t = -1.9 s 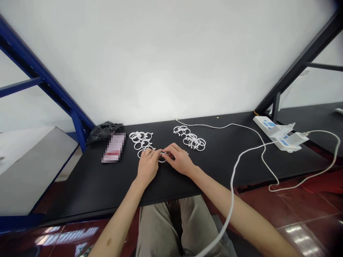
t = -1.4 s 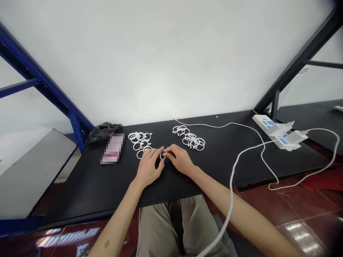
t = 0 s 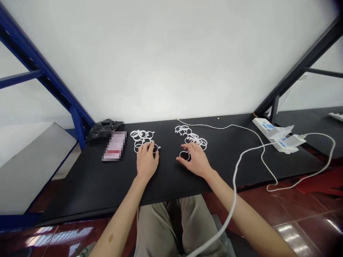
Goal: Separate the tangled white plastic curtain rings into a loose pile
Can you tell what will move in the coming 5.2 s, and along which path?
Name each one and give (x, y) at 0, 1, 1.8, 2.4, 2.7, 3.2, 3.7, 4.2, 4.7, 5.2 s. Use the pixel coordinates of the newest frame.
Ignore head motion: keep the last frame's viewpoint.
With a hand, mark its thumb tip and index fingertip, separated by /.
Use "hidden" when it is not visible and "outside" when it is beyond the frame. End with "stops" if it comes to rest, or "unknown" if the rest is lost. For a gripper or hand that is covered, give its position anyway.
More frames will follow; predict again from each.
white plastic curtain ring: (184, 156) (164, 153) (168, 157) (168, 157) (165, 155) (151, 146) hidden hidden hidden hidden
white plastic curtain ring: (179, 129) (179, 129) (179, 129) (179, 129) (179, 129) (175, 132) (171, 135) (164, 146) stops
left hand: (157, 151)/(156, 141) (168, 157)/(167, 147) (171, 161)/(170, 153) (171, 161)/(169, 153) (168, 158)/(168, 149) (154, 148)/(148, 139) (158, 145)/(154, 135) (164, 149)/(165, 146) (167, 153)/(167, 153) (167, 152)/(167, 153)
right hand: (178, 157)/(181, 147) (171, 153)/(166, 150) (170, 154)/(169, 155) (170, 154)/(169, 155) (170, 153)/(167, 151) (177, 135)/(179, 127) (172, 141)/(171, 139) (168, 143)/(166, 145) (167, 145)/(166, 142) (168, 144)/(167, 147)

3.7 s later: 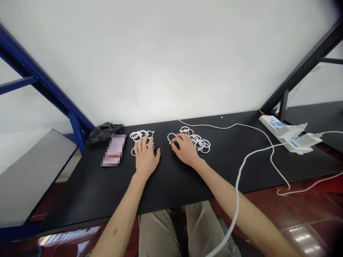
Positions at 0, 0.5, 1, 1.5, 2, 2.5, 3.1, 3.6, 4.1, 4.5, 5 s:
white plastic curtain ring: (171, 138) (165, 150) (167, 150) (166, 151) (166, 152) (164, 149) (165, 149) hidden hidden hidden hidden
white plastic curtain ring: hidden hidden hidden hidden hidden hidden hidden hidden (173, 138) (164, 146) (165, 147)
white plastic curtain ring: hidden hidden hidden hidden hidden hidden hidden hidden (177, 137) (167, 145) (169, 144)
left hand: (158, 148)/(154, 137) (165, 152)/(166, 149) (168, 156)/(167, 157) (168, 156)/(168, 157) (168, 155)/(168, 156) (165, 153)/(166, 155) (167, 154)/(167, 155) (148, 144)/(148, 142) (139, 145)/(140, 141) (161, 152)/(163, 145) (163, 153)/(165, 149)
right hand: (173, 143)/(172, 142) (169, 146)/(166, 148) (167, 148)/(166, 145) (168, 147)/(168, 150) (168, 147)/(168, 150) (167, 148)/(165, 145) (169, 147)/(167, 149) (182, 138)/(184, 134) (178, 141)/(175, 140) (170, 148)/(166, 144) (170, 147)/(167, 143)

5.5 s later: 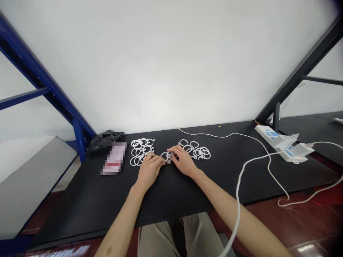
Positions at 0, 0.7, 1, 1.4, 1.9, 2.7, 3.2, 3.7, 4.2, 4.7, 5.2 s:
white plastic curtain ring: (165, 156) (163, 156) (164, 156) (165, 157) (164, 157) (165, 157) (165, 158) (150, 155) hidden hidden hidden
white plastic curtain ring: (170, 155) (176, 152) hidden hidden hidden hidden hidden (176, 151) (175, 152) (175, 155) (165, 161)
left hand: (164, 162)/(166, 162) (163, 161)/(164, 161) (163, 161)/(165, 161) (165, 162)/(166, 162) (165, 163)/(166, 162) (166, 162)/(167, 164) (167, 164)/(168, 164) (152, 154)/(153, 153) (142, 153)/(144, 151) (161, 159)/(162, 153) (168, 165)/(168, 154)
right hand: (172, 155)/(167, 152) (179, 149)/(177, 145) (170, 154)/(167, 150) (168, 156)/(166, 156) (169, 156)/(164, 156) (168, 156)/(165, 157) (168, 156)/(165, 158) (173, 151)/(172, 149) (178, 155)/(173, 151) (170, 156)/(168, 153) (168, 156)/(167, 155)

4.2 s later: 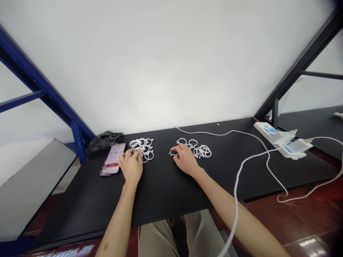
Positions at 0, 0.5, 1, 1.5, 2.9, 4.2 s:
white plastic curtain ring: (174, 151) (173, 154) (163, 161) (164, 162) hidden hidden
white plastic curtain ring: (182, 142) (182, 142) (182, 142) (182, 142) (166, 152) (157, 152)
left hand: (140, 153)/(142, 151) (160, 159)/(161, 153) (167, 164)/(166, 154) (169, 167)/(167, 157) (164, 160)/(163, 148) (159, 155)/(157, 145)
right hand: (177, 154)/(171, 151) (168, 155)/(167, 153) (166, 155)/(165, 155) (166, 156)/(165, 159) (168, 156)/(166, 147) (171, 148)/(171, 148)

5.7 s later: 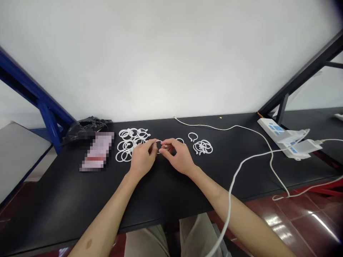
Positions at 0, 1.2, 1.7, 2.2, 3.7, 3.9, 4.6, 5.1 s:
white plastic curtain ring: (180, 143) (178, 144) (172, 151) (164, 148) (166, 149) (154, 145) hidden hidden
white plastic curtain ring: (192, 136) (192, 136) (192, 136) (192, 136) (192, 136) (187, 137) (168, 139) (162, 144)
left hand: (156, 144)/(159, 142) (151, 143)/(147, 136) (164, 153)/(163, 146) (158, 147)/(158, 146) (164, 152)/(165, 152) (155, 147)/(155, 147) (154, 149)/(151, 152) (158, 151)/(159, 142)
right hand: (161, 149)/(161, 145) (175, 140)/(179, 139) (173, 144)/(172, 145) (164, 146)/(162, 144) (168, 140)/(168, 142) (184, 134)/(188, 132) (172, 144)/(169, 143) (167, 147)/(164, 148)

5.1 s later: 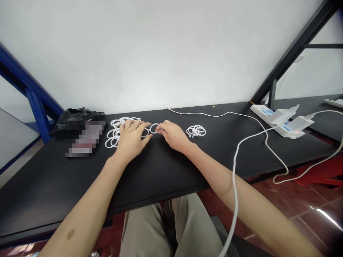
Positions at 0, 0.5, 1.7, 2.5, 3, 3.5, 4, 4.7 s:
white plastic curtain ring: (196, 131) (196, 131) (184, 127) (165, 135) (161, 134) (155, 126) stops
white plastic curtain ring: (198, 131) (198, 131) (186, 128) (166, 139) (167, 139) (159, 137) stops
white plastic curtain ring: (200, 132) (200, 132) (187, 129) (166, 143) (163, 145) stops
left hand: (150, 134)/(151, 126) (154, 134)/(155, 135) (140, 126)/(144, 126) (157, 137)/(159, 133) (159, 140)/(159, 137) (152, 130)/(155, 130) (153, 131)/(155, 133) (155, 131)/(157, 132)
right hand: (160, 131)/(156, 132) (156, 127)/(153, 125) (167, 125)/(167, 127) (164, 114)/(160, 119) (162, 116)/(159, 121) (162, 122)/(160, 125) (159, 119)/(156, 119) (159, 119)/(159, 122)

